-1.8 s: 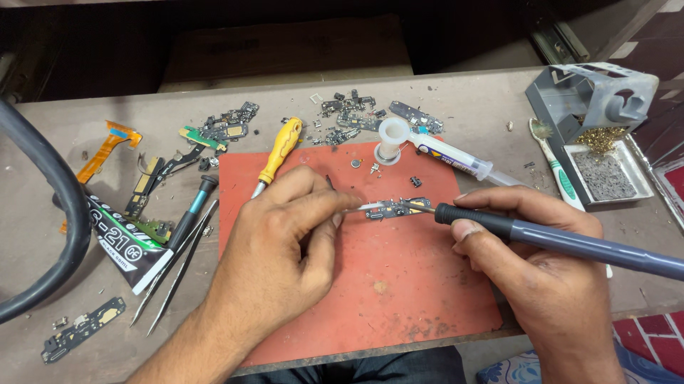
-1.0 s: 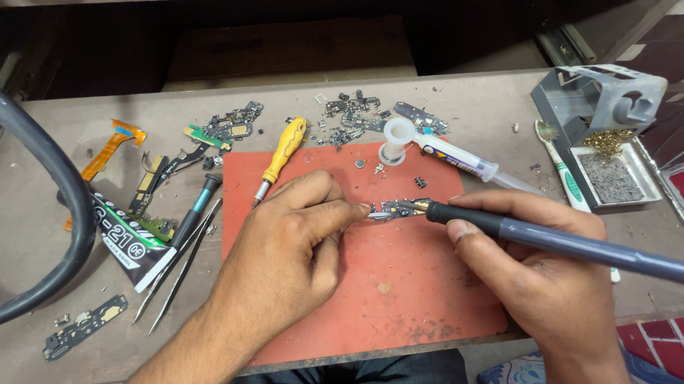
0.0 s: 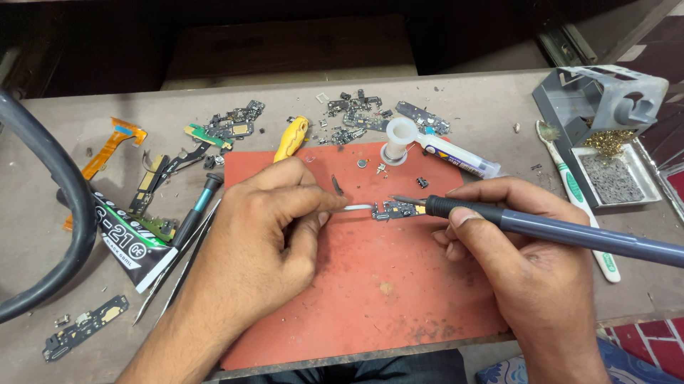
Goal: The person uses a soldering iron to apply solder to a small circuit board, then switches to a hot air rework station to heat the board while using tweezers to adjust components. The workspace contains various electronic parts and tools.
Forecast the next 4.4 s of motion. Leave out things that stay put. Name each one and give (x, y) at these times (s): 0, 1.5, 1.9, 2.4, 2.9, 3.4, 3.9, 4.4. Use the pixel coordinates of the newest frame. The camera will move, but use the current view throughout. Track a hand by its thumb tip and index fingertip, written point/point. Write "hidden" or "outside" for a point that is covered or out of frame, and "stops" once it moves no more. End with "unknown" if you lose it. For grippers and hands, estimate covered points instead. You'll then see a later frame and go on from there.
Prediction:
blue-grey soldering iron: (540, 226) (533, 237) (545, 233) outside outside outside outside outside
curved silver tweezers: (342, 209) (342, 211) (342, 209) (440, 161) (611, 50) (600, 53) stops
small black circuit board with gold pad: (401, 209) (403, 208) (400, 207) (422, 204) hidden hidden hidden hidden
left hand: (311, 217)/(338, 206) (306, 227)/(335, 213) (310, 221)/(336, 207) (416, 182)/(460, 143) (618, 63)/(620, 49) (612, 72)/(602, 51) (609, 74)/(601, 58) (605, 75)/(597, 60)
right hand: (460, 211)/(452, 199) (446, 227)/(439, 210) (469, 218)/(461, 200) outside outside (683, 148)/(683, 135) (671, 142)/(671, 127) (654, 139)/(652, 131)

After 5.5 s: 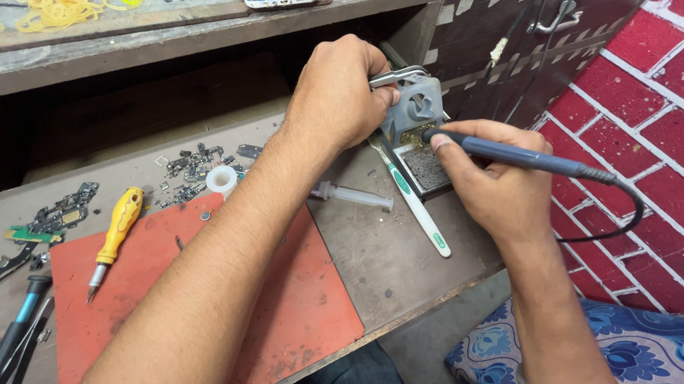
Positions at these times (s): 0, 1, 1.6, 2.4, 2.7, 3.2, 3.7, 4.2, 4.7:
blue-grey soldering iron: (502, 153) (499, 158) (498, 154) (503, 154) (499, 156) (558, 184) (426, 199) (354, 232) (368, 199)
curved silver tweezers: (385, 79) (385, 79) (387, 82) (387, 80) (388, 80) (368, 71) (170, 200) (165, 272) (155, 249)
left hand: (395, 94)/(386, 81) (395, 94)/(385, 83) (396, 94)/(388, 81) (395, 94)/(387, 83) (394, 95)/(388, 80) (383, 81)/(379, 62) (175, 205)/(189, 176) (159, 286)/(162, 269) (162, 263)/(152, 220)
right hand: (438, 139)/(442, 128) (438, 142)/(443, 131) (437, 139)/(439, 126) (441, 138)/(442, 128) (437, 141)/(439, 130) (509, 164)/(481, 158) (374, 190)/(356, 184) (289, 244)/(286, 224) (319, 203)/(315, 184)

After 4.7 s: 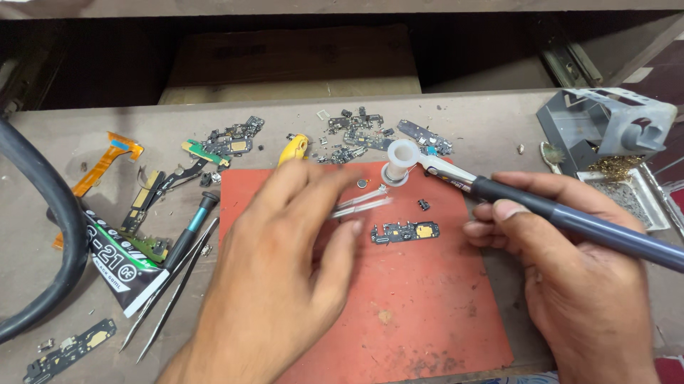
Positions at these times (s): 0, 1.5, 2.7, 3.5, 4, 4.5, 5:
blue-grey soldering iron: (577, 221) (589, 221) (592, 223) (591, 233) (557, 253) (555, 257) (547, 291)
curved silver tweezers: (347, 208) (400, 149) (390, 143) (364, 190) (349, 241) (354, 240) (359, 244)
white plastic solder wire spool: (400, 162) (411, 180) (407, 160) stops
left hand: (351, 224)/(351, 178) (412, 157)/(427, 145) (407, 155)/(407, 125) (337, 214)/(366, 176) (332, 259)/(347, 231) (334, 262)/(347, 237) (335, 267)/(351, 241)
right hand: (507, 206)/(499, 182) (522, 204)/(505, 200) (521, 205)/(505, 201) (523, 209)/(505, 185) (471, 222)/(465, 202) (467, 233)/(465, 209) (453, 273)/(450, 246)

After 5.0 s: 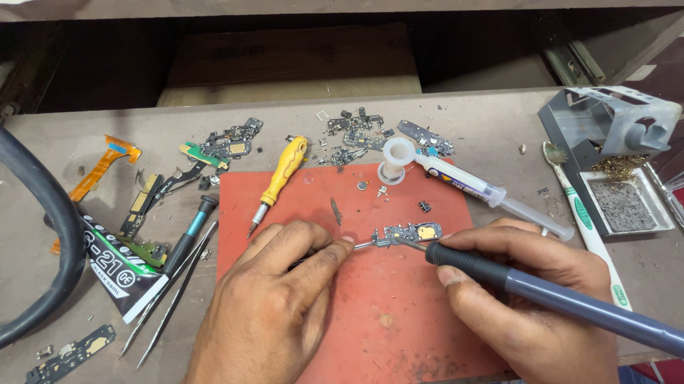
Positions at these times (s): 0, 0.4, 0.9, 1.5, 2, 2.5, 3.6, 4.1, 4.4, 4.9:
right hand: (450, 275)/(447, 248) (443, 278)/(442, 245) (443, 275)/(443, 242) (444, 274)/(444, 242) (448, 271)/(447, 241) (443, 268)/(442, 239) (446, 268)/(444, 239) (446, 269)/(441, 236) stops

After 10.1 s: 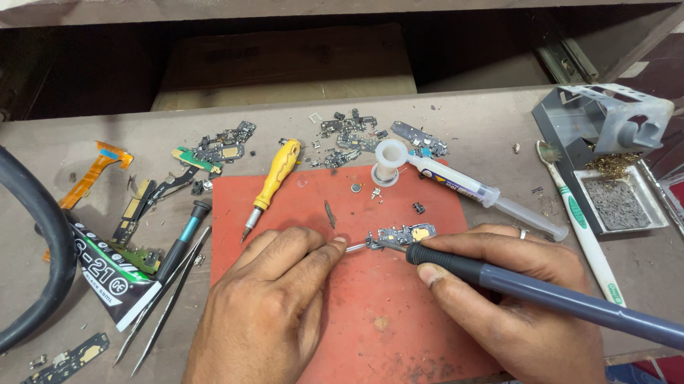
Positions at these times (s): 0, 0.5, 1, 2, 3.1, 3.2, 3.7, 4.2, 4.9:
blue-grey soldering iron: (526, 287) (531, 282) (533, 289) (554, 273) outside outside outside outside outside
curved silver tweezers: (347, 249) (346, 248) (347, 249) (344, 248) (647, 85) (661, 78) (618, 71) (625, 74) (652, 83)
left hand: (322, 275)/(338, 243) (321, 273)/(337, 244) (322, 273)/(338, 244) (322, 272)/(336, 242) (636, 100)/(652, 77) (654, 91)/(669, 66) (626, 81)/(635, 63) (622, 85)/(638, 68) (663, 94)/(656, 81)
right hand: (431, 280)/(428, 244) (438, 271)/(433, 243) (440, 275)/(434, 249) (458, 243)/(458, 213) outside outside outside outside (656, 174)/(677, 189)

